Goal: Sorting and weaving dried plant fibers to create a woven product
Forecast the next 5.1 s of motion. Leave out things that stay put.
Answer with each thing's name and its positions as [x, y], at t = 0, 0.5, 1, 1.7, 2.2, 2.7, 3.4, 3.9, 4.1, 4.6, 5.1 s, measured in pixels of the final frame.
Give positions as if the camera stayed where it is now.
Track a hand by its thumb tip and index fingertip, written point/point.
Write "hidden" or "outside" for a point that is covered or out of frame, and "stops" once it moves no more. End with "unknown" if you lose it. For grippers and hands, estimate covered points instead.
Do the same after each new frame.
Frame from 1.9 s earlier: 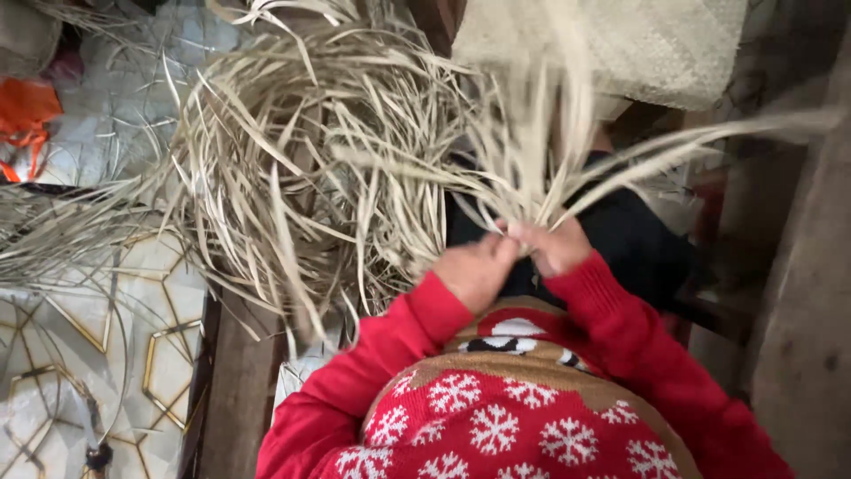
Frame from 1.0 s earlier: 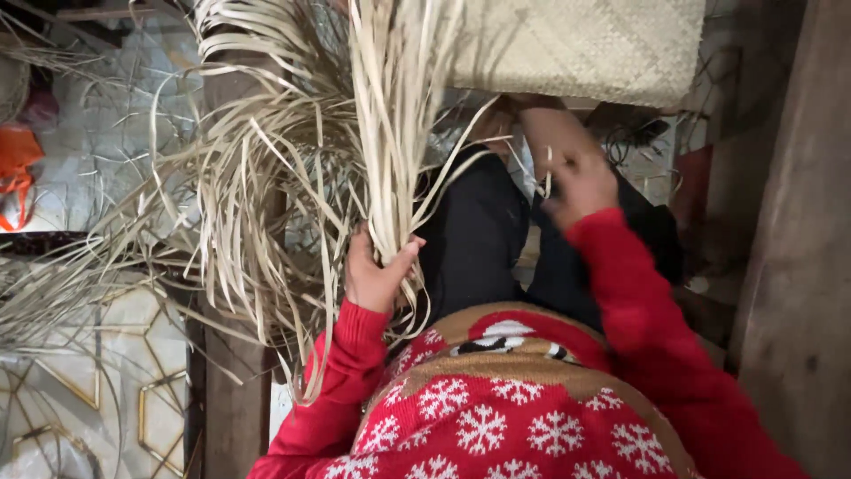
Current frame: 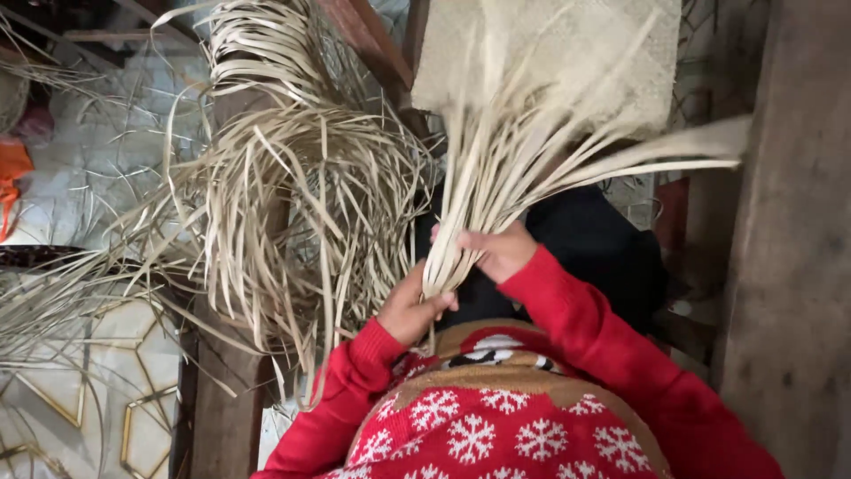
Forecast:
bundle of dried fiber strips: [489, 173] [515, 185] [505, 196] [485, 192] [490, 193] [479, 189] [472, 188] [481, 177] [485, 177] [490, 174] [480, 185]
left hand: [452, 296]/[450, 276] [468, 312]/[459, 266] [471, 270]/[459, 263] [437, 237]/[442, 238] [456, 251]/[441, 235] [455, 255]/[440, 235] [454, 238]/[431, 205] [474, 248]/[468, 251] [472, 250]/[469, 252] [485, 217]/[483, 215] [454, 189]/[454, 189]
right hand: [456, 242]/[454, 218] [492, 240]/[495, 199] [509, 257]/[527, 274] [517, 328]/[504, 317] [493, 250]/[487, 247] [541, 232]/[535, 233] [486, 240]/[487, 226] [504, 215]/[509, 201] [488, 234]/[499, 214] [483, 237]/[483, 236] [488, 308]/[495, 302]

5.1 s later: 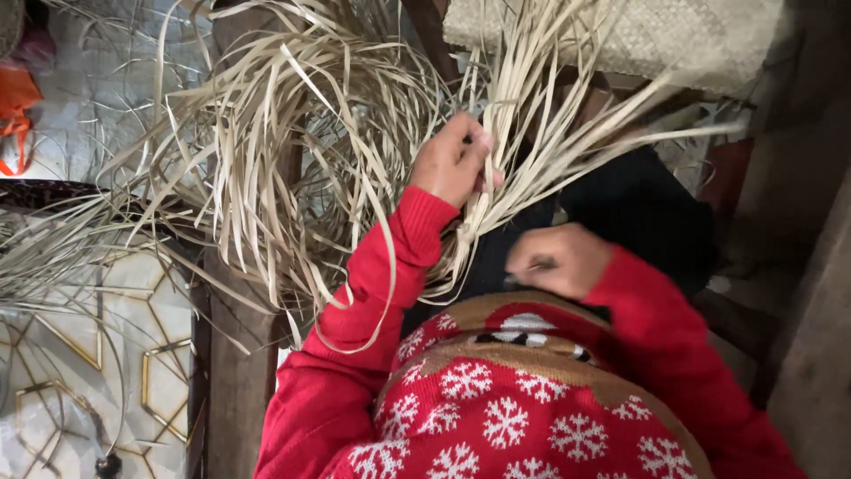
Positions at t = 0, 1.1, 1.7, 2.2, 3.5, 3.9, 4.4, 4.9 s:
bundle of dried fiber strips: [521, 140] [520, 145] [522, 150] [499, 152] [513, 148] [508, 147] [515, 143] [503, 157]
left hand: [489, 143]/[489, 143] [483, 143]/[483, 144] [475, 150]/[471, 157] [441, 151]/[438, 154] [476, 248]/[469, 233] [477, 261]/[470, 247] [474, 260]/[469, 247] [465, 260]/[462, 247]
right hand: [515, 279]/[523, 273] [500, 220]/[497, 209] [642, 158]/[643, 173] [612, 205]/[608, 183] [504, 271]/[502, 252] [491, 241]/[490, 213] [488, 239]/[494, 210] [590, 180]/[601, 173]

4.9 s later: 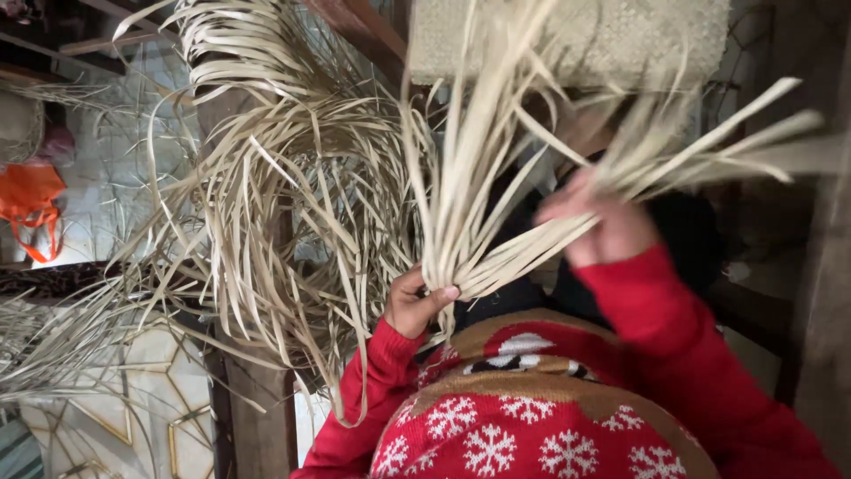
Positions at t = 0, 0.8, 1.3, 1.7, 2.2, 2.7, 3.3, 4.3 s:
bundle of dried fiber strips: [479, 193] [502, 188] [516, 192] [487, 197] [525, 184] [525, 185] [526, 186] [519, 188]
left hand: [461, 297]/[457, 284] [471, 295]/[467, 283] [472, 306]/[468, 292] [466, 274]/[447, 250] [510, 244]/[505, 236] [501, 237]/[496, 225] [510, 248]/[510, 248] [446, 239]/[450, 242]
right hand: [565, 204]/[574, 196] [520, 228]/[504, 226] [500, 249]/[515, 252] [503, 247]/[510, 239] [515, 240]/[517, 239] [517, 240]/[518, 236] [519, 236]/[515, 245] [492, 251]/[492, 236]

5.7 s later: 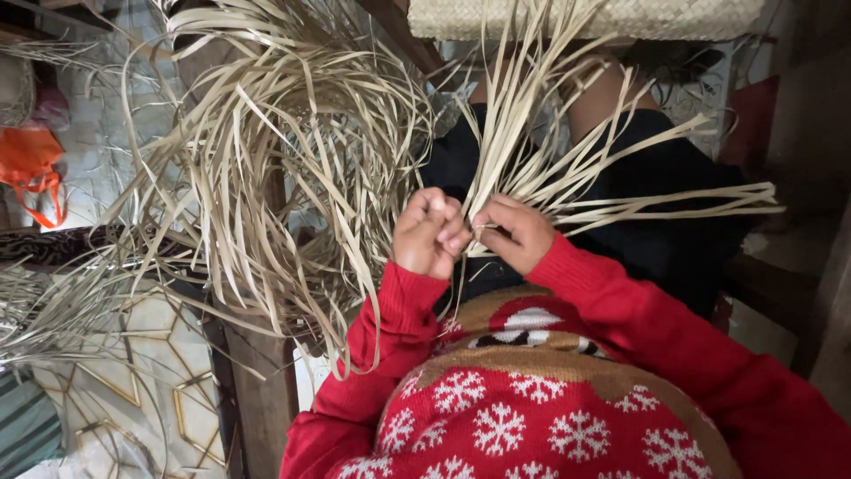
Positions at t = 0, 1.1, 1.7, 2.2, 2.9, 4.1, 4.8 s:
bundle of dried fiber strips: [519, 160] [523, 162] [521, 167] [519, 161] [522, 157] [539, 151] [543, 154]
left hand: [440, 200]/[439, 201] [475, 227]/[461, 218] [466, 246]/[458, 243] [468, 247]/[460, 246] [500, 228]/[494, 228] [506, 224]/[503, 224] [507, 223]/[506, 220]
right hand: [476, 236]/[477, 229] [495, 235]/[497, 218] [571, 194]/[575, 172] [507, 199]/[511, 200] [523, 207]/[522, 211] [524, 206]/[524, 199] [518, 216]/[515, 212]

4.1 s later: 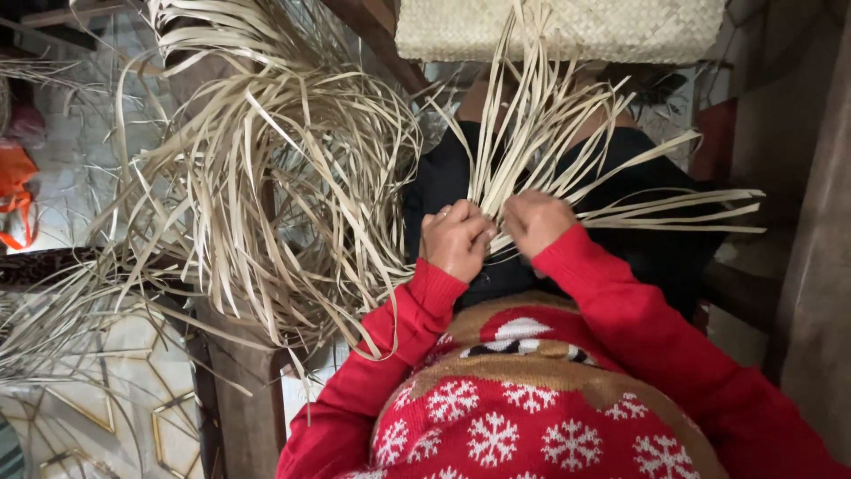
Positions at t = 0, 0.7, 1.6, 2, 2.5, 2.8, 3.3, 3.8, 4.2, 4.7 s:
bundle of dried fiber strips: [521, 166] [525, 169] [527, 174] [582, 185] [524, 177] [538, 174] [559, 192] [555, 208] [497, 206] [498, 200]
left hand: [493, 235]/[489, 234] [494, 234]/[492, 230] [494, 251]/[492, 241] [593, 124]/[594, 73] [494, 279]/[459, 216] [494, 270]/[493, 253] [464, 299]/[462, 292] [443, 306]/[446, 297] [440, 296]/[441, 295] [439, 295]/[440, 296]
right hand: [508, 219]/[509, 212] [504, 228]/[500, 223] [647, 122]/[642, 108] [705, 85]/[692, 57] [583, 220]/[575, 214] [485, 285]/[475, 266] [569, 164]/[562, 150] [655, 110]/[657, 103] [588, 184]/[591, 197] [650, 132]/[648, 144]

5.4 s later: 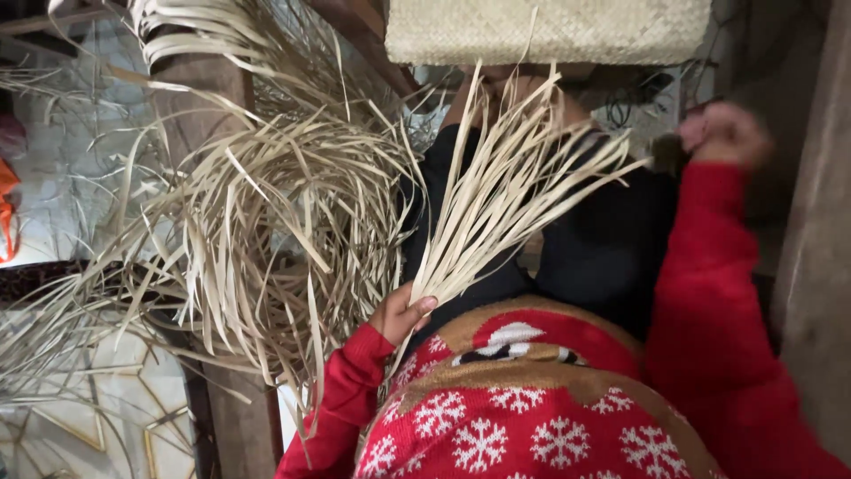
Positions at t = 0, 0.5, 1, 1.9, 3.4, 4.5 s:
bundle of dried fiber strips: [489, 200] [473, 195] [461, 195] [454, 188] [435, 181] [529, 182]
left hand: [433, 299]/[437, 295] [415, 293]/[412, 303] [407, 290]/[404, 307] [408, 286]/[408, 302] [401, 274]/[406, 287] [479, 312]/[467, 306]
right hand: [717, 119]/[708, 108] [725, 158]/[716, 153] [570, 177]/[574, 174] [453, 238]/[448, 217] [442, 271]/[440, 273] [458, 284]/[451, 228]

